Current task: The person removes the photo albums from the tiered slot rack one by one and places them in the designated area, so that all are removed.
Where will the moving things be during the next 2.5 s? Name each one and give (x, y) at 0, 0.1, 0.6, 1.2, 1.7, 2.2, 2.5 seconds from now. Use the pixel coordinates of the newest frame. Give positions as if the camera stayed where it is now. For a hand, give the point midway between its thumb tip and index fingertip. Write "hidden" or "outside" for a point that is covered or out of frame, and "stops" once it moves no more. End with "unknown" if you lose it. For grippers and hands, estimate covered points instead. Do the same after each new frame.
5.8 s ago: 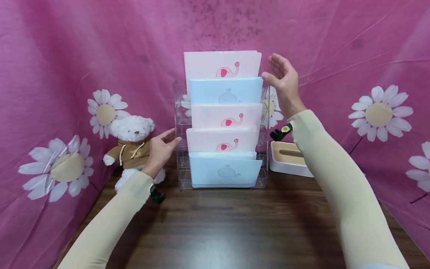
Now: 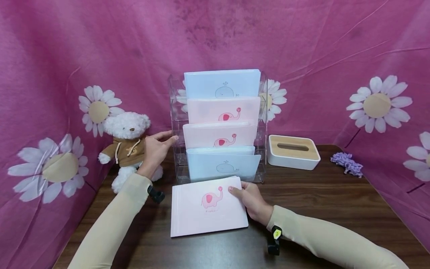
right hand: (233, 188) (234, 190) (237, 195) (241, 190) (251, 170) (288, 64) (269, 50)

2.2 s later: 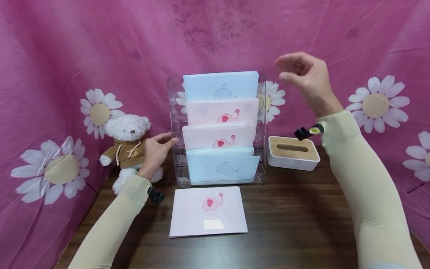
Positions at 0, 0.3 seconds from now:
right hand: (285, 65) (266, 52)

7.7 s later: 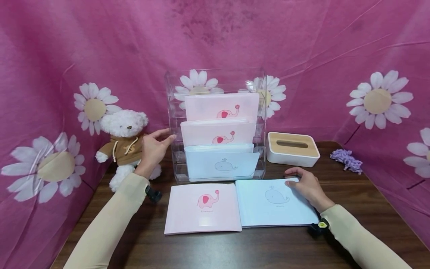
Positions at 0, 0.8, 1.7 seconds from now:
right hand: (292, 179) (332, 129) (300, 50)

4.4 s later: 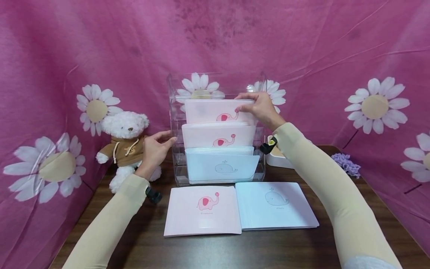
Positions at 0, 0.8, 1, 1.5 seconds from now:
pink elephant photo album: (221, 113) (224, 111) (227, 107) (238, 89)
right hand: (241, 103) (244, 98) (247, 91) (264, 72)

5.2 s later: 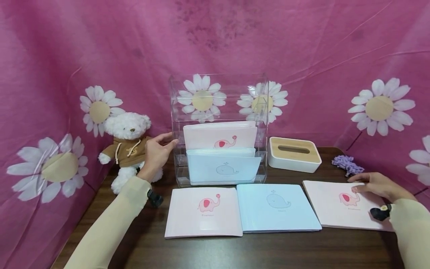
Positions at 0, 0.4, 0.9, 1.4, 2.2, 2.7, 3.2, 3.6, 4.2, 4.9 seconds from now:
right hand: (359, 188) (363, 167) (388, 126) (368, 80) (277, 87) (245, 110) (239, 123) (240, 126) (238, 132) (240, 125)

